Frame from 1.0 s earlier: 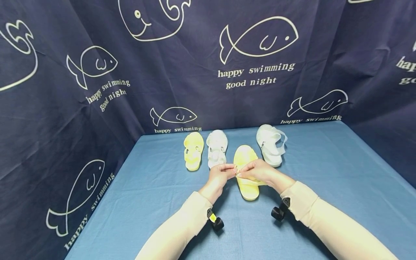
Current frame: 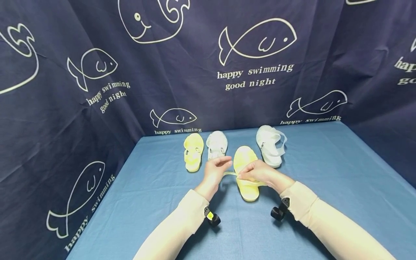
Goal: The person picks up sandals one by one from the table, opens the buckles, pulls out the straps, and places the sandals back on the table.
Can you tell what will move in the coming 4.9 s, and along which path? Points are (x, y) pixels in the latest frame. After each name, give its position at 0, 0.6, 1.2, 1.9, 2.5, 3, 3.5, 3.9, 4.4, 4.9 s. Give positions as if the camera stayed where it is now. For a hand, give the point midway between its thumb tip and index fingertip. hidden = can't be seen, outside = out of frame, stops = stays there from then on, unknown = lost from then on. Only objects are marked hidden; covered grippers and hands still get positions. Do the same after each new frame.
left hand: (236, 160) (243, 170) (244, 172) stops
right hand: (242, 177) (243, 177) (242, 174) (244, 174) (246, 175) (246, 174) (248, 172) stops

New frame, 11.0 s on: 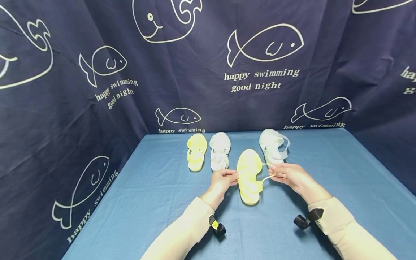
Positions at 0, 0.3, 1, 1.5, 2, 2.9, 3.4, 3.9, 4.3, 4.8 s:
left hand: (242, 174) (243, 174) (243, 179) (244, 180) (245, 180) (245, 180) (246, 180) (246, 182) stops
right hand: (273, 168) (274, 164) (264, 159) (257, 159) (259, 159) (262, 165) (265, 171) (262, 182) stops

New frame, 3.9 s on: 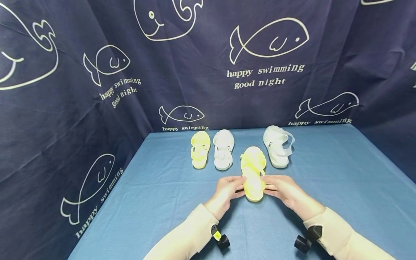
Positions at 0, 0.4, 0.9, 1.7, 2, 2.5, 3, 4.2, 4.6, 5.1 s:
yellow sandal: (254, 174) (253, 174) (253, 173) (253, 170) (253, 169) (252, 166) (252, 163) (251, 156) (250, 154) (249, 153)
left hand: (250, 180) (251, 181) (252, 180) (251, 178) (251, 177) (252, 174) (251, 170) (251, 163) (251, 161) (251, 159)
right hand: (265, 180) (265, 182) (264, 181) (264, 178) (264, 176) (264, 172) (264, 169) (263, 162) (263, 160) (263, 158)

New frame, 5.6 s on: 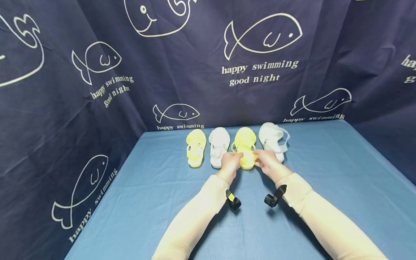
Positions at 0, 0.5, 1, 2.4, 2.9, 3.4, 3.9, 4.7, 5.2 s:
left hand: (247, 155) (247, 153) (248, 151) (242, 145) (231, 141) (221, 143) (218, 147) (218, 151) (218, 153)
right hand: (260, 152) (258, 151) (258, 149) (253, 140) (244, 140) (237, 140) (232, 146) (226, 152) (228, 153)

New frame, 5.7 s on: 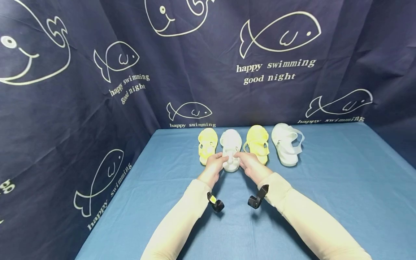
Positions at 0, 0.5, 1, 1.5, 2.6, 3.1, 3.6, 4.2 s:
white sandal: (231, 150) (231, 153) (231, 155) (231, 159) (231, 165) (231, 168) (232, 171) (232, 172)
left hand: (230, 155) (229, 158) (230, 162) (230, 165) (231, 172) (232, 176) (234, 180) (230, 176)
right hand: (241, 156) (243, 160) (243, 163) (243, 166) (245, 172) (246, 175) (246, 181) (246, 183)

